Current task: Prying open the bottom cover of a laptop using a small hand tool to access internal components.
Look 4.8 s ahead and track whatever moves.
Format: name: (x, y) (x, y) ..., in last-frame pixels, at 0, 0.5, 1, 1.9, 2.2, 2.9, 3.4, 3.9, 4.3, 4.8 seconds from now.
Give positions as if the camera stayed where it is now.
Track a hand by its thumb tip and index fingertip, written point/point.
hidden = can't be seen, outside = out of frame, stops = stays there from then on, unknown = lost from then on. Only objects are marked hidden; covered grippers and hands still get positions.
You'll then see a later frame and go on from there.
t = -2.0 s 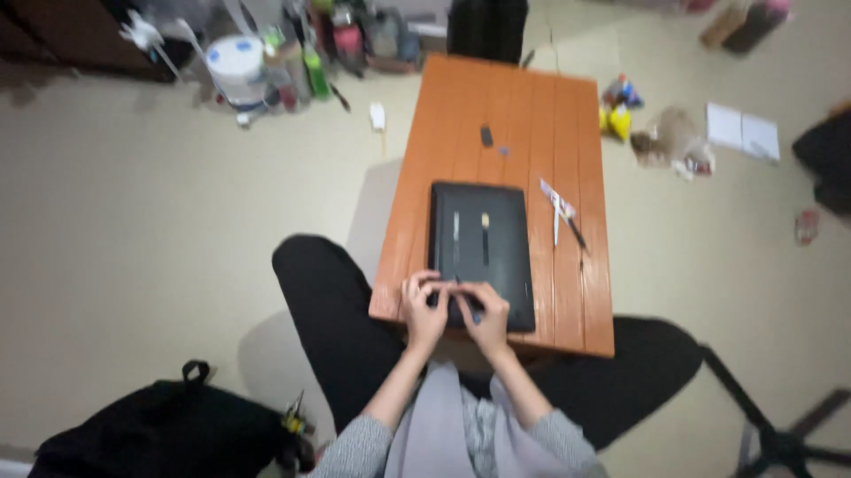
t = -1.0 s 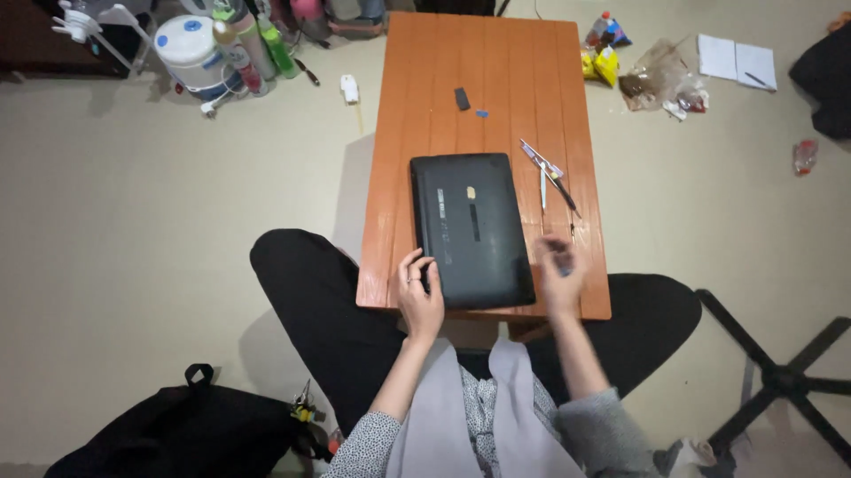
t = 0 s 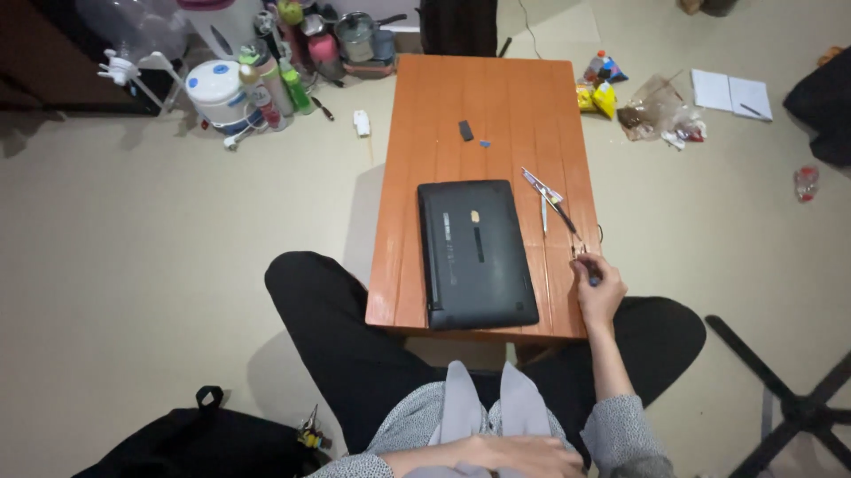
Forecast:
black laptop: (476, 254) (476, 254) (476, 254) (476, 254) (472, 254) (430, 260) (434, 259) (433, 247) (426, 260) (438, 268)
small black screwdriver: (590, 270) (593, 272) (599, 272) (537, 316) (524, 312) (484, 324) (478, 327) (490, 308) (508, 297) (515, 291)
left hand: outside outside (563, 471)/outside (472, 268)/(474, 251) (456, 223)/(440, 197) (403, 236)/(372, 228) (411, 241)/(370, 234) (392, 239)/(357, 240) (387, 290)/(343, 272) (396, 333)/(356, 292)
right hand: (577, 262)/(580, 258) (581, 266)/(580, 261) (589, 259)/(591, 258) (531, 310)/(527, 295) (506, 318)/(515, 298) (468, 355)/(480, 331) (463, 338)/(468, 325) (471, 325)/(480, 303) (491, 311)/(497, 289) (492, 310)/(506, 277)

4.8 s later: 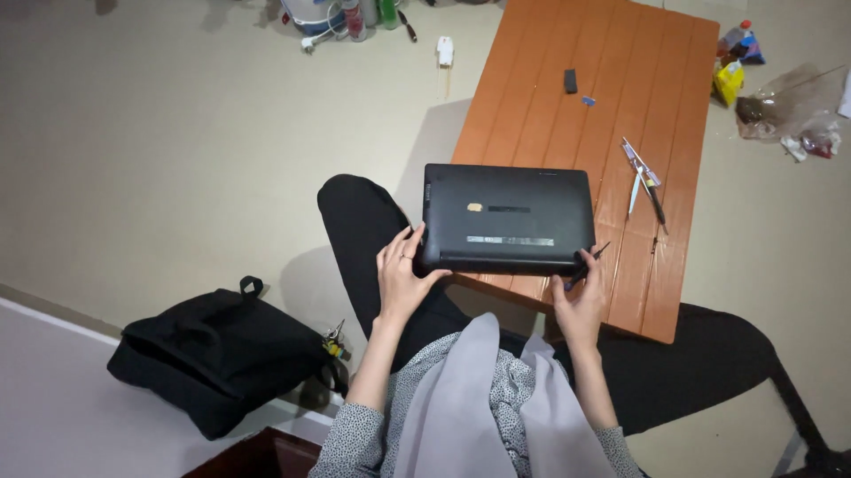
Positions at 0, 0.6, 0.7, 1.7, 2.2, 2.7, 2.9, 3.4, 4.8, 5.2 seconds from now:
black laptop: (508, 220) (509, 222) (512, 231) (513, 241) (510, 239) (514, 232) stops
small black screwdriver: (586, 266) (593, 263) (600, 268) (604, 274) (606, 278) (678, 256) (708, 268) (677, 192) (670, 164) (670, 164)
left hand: (451, 274)/(421, 223) (446, 285)/(424, 234) (447, 301)/(424, 246) (449, 310)/(432, 260) (438, 297)/(424, 257) (418, 279)/(421, 258) (437, 281)/(421, 250) (437, 278)/(419, 251) (438, 278)/(422, 250) (442, 272)/(415, 237)
right hand: (554, 278)/(582, 248) (566, 279)/(588, 246) (577, 286)/(595, 253) (588, 290)/(597, 259) (594, 293)/(596, 264) (662, 267)/(656, 253) (699, 272)/(723, 259) (671, 191)/(670, 188) (677, 189)/(697, 157) (588, 202)/(607, 182)

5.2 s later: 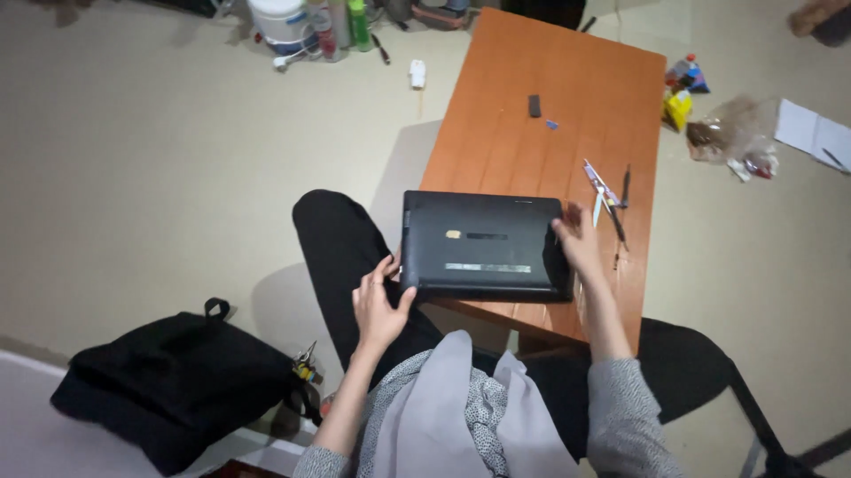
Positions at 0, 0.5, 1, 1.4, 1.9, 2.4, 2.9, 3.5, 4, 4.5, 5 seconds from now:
black laptop: (484, 247) (485, 249) (476, 281) (478, 283) (474, 273) (465, 265) (467, 255) (472, 244) stops
flat metal pry tool: (597, 208) (597, 208) (597, 208) (597, 208) (597, 208) (597, 208) (597, 208) (597, 208) (586, 231) (605, 272) (554, 242)
left hand: (414, 293)/(387, 258) (425, 245)/(401, 230) (410, 244)/(402, 229) (404, 242)/(402, 227) (382, 261)/(365, 243) (452, 272)/(388, 244) (437, 237)/(409, 205) (438, 221)/(425, 192) (447, 216)/(439, 186) stops
right hand: (553, 222)/(570, 202) (548, 229)/(562, 214) (534, 287)/(556, 268) (529, 300)/(555, 278) (525, 277)/(542, 256) (509, 305)/(534, 283) (579, 258)/(578, 253) (588, 235)/(589, 235) (581, 251)/(583, 247) (623, 286)/(622, 272) (567, 272)/(563, 265)

